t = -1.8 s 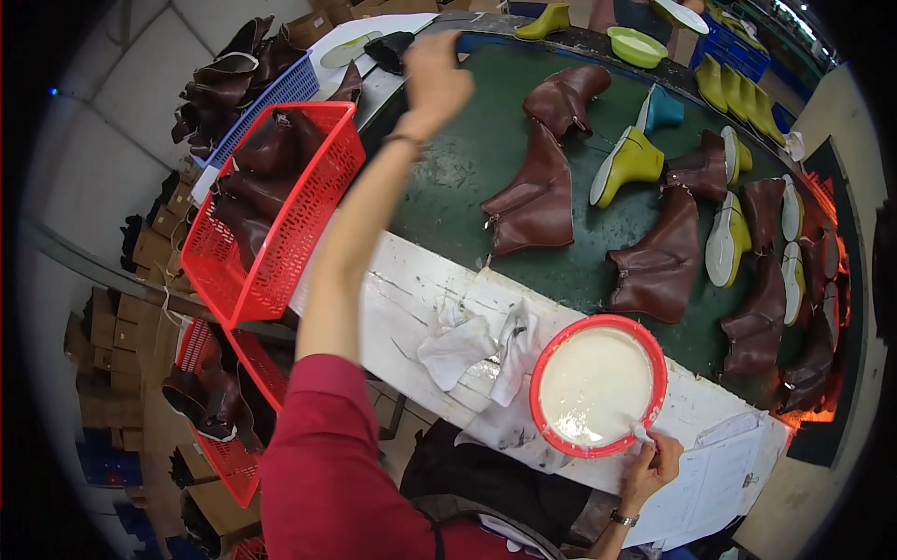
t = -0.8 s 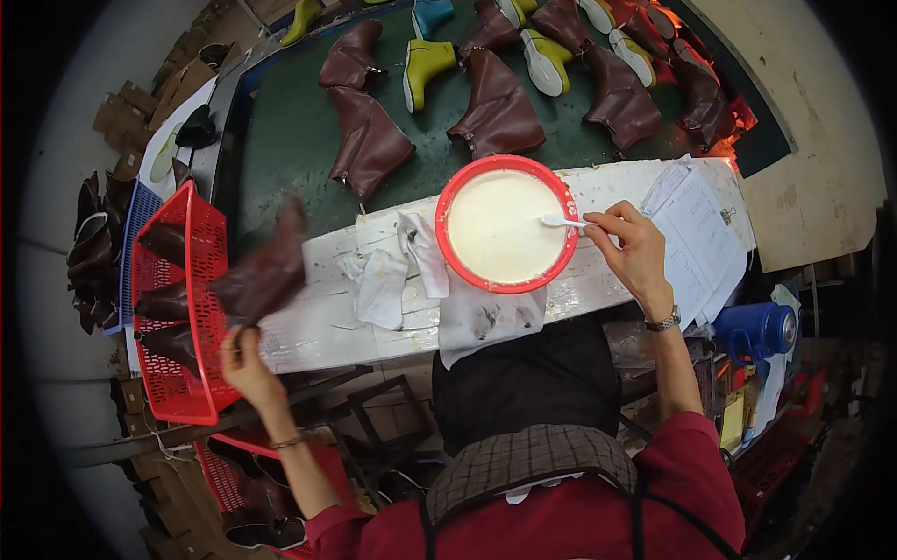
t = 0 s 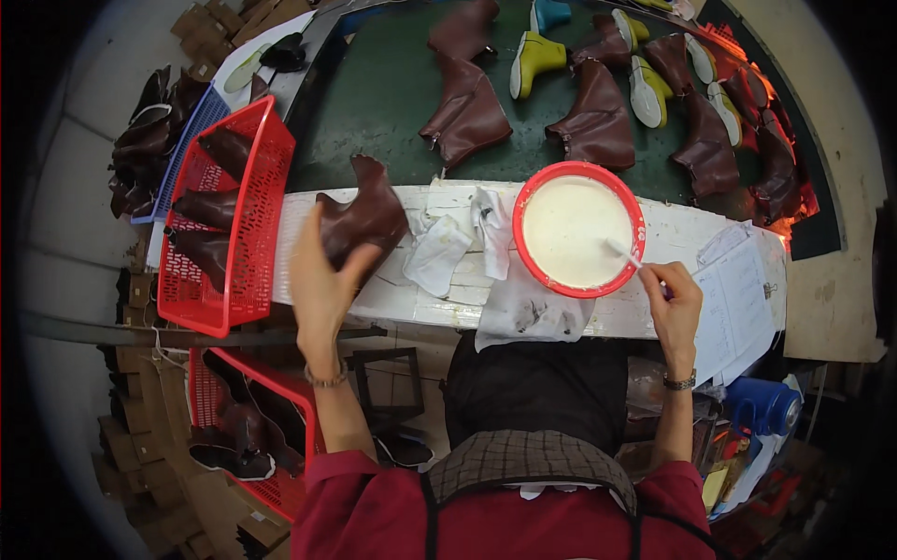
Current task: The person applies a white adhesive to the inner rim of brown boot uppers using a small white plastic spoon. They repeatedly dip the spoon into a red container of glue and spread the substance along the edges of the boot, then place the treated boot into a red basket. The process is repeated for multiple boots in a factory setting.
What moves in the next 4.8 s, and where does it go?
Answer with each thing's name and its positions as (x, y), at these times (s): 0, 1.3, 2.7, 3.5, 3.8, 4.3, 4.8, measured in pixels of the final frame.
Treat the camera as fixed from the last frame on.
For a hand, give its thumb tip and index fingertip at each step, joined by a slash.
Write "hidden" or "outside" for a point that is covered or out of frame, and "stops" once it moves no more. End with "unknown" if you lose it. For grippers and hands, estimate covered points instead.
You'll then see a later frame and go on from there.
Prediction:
white and purple glue toothbrush: (629, 258) (584, 267) (602, 273) (625, 237) (634, 237) (631, 223) (625, 236)
brown leather boot upper: (364, 221) (520, 392) (484, 339) (473, 267) (502, 261) (518, 280) (520, 247)
left hand: (367, 255)/(317, 217) (460, 363)/(511, 359) (460, 320)/(488, 316) (421, 245)/(439, 241) (452, 248)/(469, 229) (459, 257)/(488, 222) (465, 219)/(479, 211)
right hand: (646, 270)/(648, 265) (561, 316)/(564, 303) (620, 280)/(617, 268) (639, 259)/(641, 249) (650, 257)/(650, 249) (644, 239)/(644, 224) (640, 257)/(644, 238)

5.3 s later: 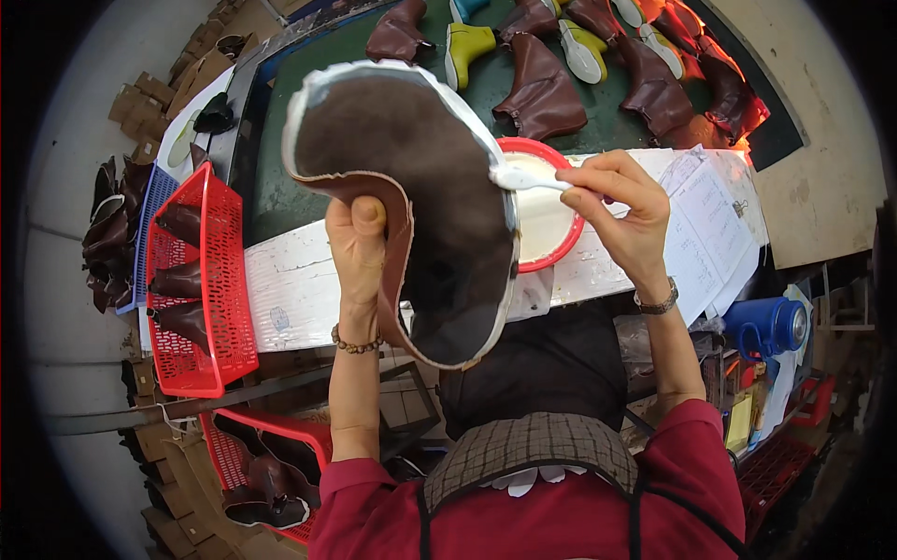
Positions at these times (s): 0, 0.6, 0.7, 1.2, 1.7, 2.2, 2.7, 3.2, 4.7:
white and purple glue toothbrush: (541, 182) (517, 269) (513, 262) (582, 217) (589, 204) (586, 211) (547, 205) (518, 184) (577, 78)
brown leather boot upper: (413, 210) (373, 155) (383, 147) (352, 247) (353, 272) (347, 274) (369, 277) (402, 290) (343, 258)
left hand: (356, 206)/(381, 182) (369, 168)/(317, 138) (375, 159)/(326, 124) (312, 237)/(319, 209) (312, 253)/(321, 222) (326, 256)/(335, 228) (355, 255)/(366, 226) (394, 242)/(408, 214) (319, 233)/(328, 206)
right hand: (566, 199)/(565, 178) (549, 275)/(546, 254) (550, 267)/(548, 247) (600, 220)/(604, 215) (609, 212)/(610, 206) (610, 214)/(609, 207) (572, 205)/(568, 186) (552, 186)/(547, 171) (587, 106)/(578, 104)

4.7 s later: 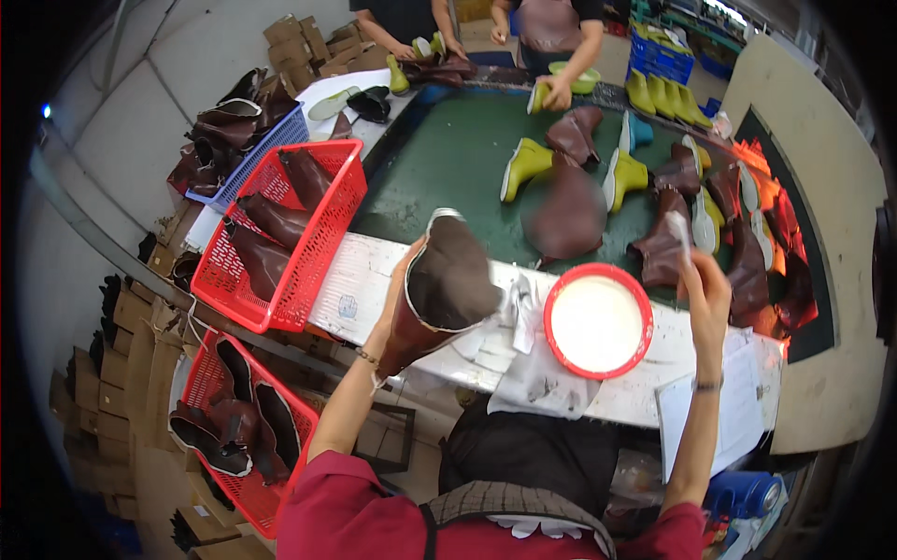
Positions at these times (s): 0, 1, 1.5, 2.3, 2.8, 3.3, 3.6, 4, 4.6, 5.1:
white and purple glue toothbrush: (684, 241) (664, 307) (659, 312) (657, 307) (659, 310) (662, 304) (662, 304) (661, 303) (660, 307) (668, 302)
brown leather boot upper: (439, 291) (409, 261) (409, 261) (409, 261) (409, 261) (409, 261) (409, 261) (418, 262) (421, 217) (454, 178)
left hand: (438, 261)/(452, 244) (655, 425)/(707, 396) (697, 434)/(742, 393) (683, 481)/(741, 394) (684, 437)/(706, 364) (664, 429)/(665, 402) (541, 376)/(546, 356) (409, 316)/(397, 273) (412, 268)/(392, 242) (452, 208)/(435, 185)
right hand: (683, 265)/(676, 261) (664, 329)/(657, 341) (659, 330)/(652, 339) (657, 327)/(650, 336) (660, 328)/(653, 339) (664, 327)/(656, 337) (663, 324)/(656, 335) (661, 323)/(654, 333) (661, 328)/(654, 338) (669, 321)/(662, 337)

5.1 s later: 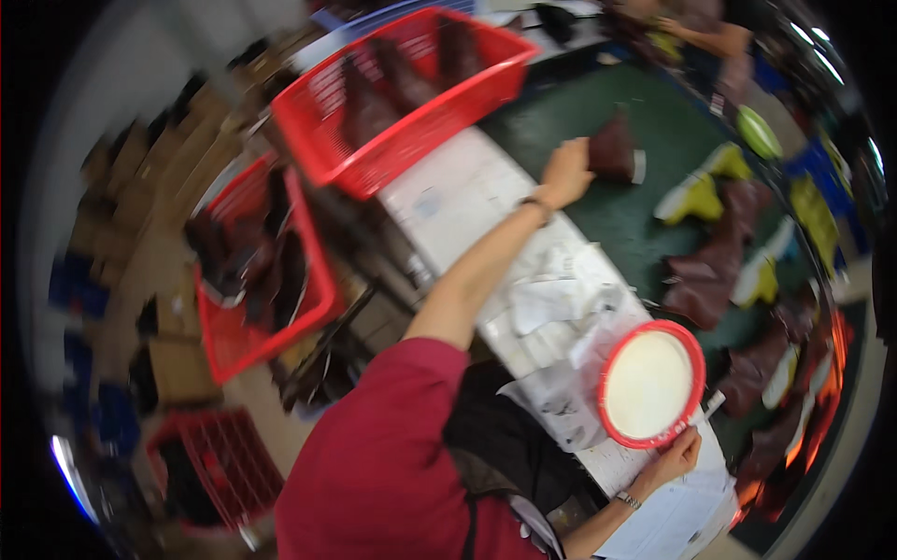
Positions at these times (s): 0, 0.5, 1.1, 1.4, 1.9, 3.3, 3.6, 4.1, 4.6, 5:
white and purple glue toothbrush: (706, 413) (709, 409) (703, 419) (690, 405) (711, 434) (692, 408) (694, 410) (699, 414) (669, 428) (670, 428)
brown leather boot upper: (614, 151) (620, 170) stops
brown boot upper with black elastic panel: (249, 249) (249, 249) (266, 229) (304, 200) (507, 218) (507, 208) (506, 211) (515, 210) (504, 200) (532, 231)
left hand: (595, 177)/(593, 145) (295, 214)/(282, 196) (267, 260)/(253, 243) (287, 259)/(237, 231) (453, 231)/(449, 194) (497, 170)/(496, 175) (495, 172)/(496, 179) (525, 196)/(514, 145) (499, 184)/(502, 150) (522, 213)/(532, 187)
right hand: (694, 429)/(678, 437) (698, 424)/(681, 436) (689, 436)/(675, 441) (678, 422)/(671, 422) (700, 449)/(697, 441) (678, 428)/(680, 424) (681, 427)/(676, 433) (690, 438)/(693, 433) (666, 448)/(671, 449) (668, 446)/(674, 445)

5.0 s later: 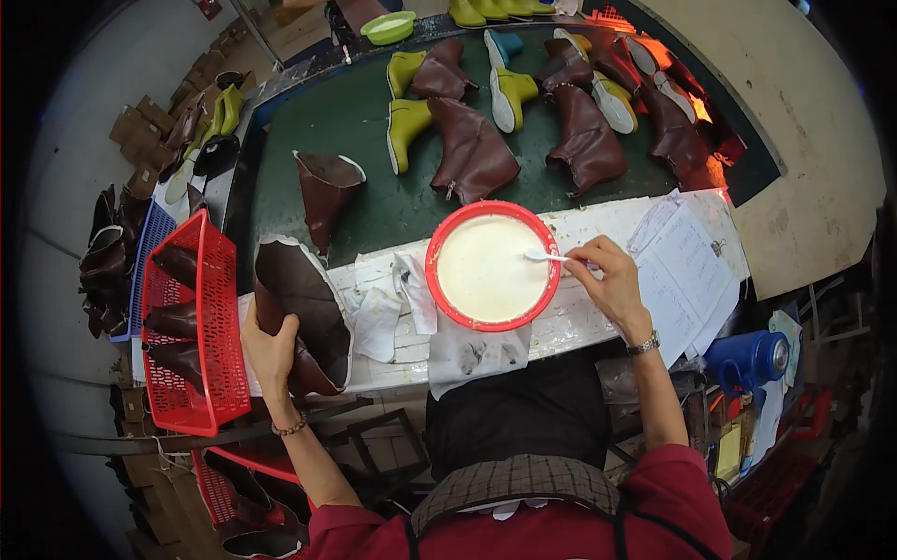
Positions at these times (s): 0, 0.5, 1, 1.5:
white and purple glue toothbrush: (552, 258) (544, 271) (549, 253) (509, 271)
brown boot upper with black elastic panel: (304, 316) (331, 316) (403, 345) (413, 327)
left hand: (288, 317)/(276, 296) (307, 322)/(300, 297) (382, 338)/(385, 318) (387, 318)/(389, 299)
right hand: (570, 265)/(574, 258) (562, 275)/(568, 271) (569, 262)/(570, 251) (528, 274)/(527, 257)

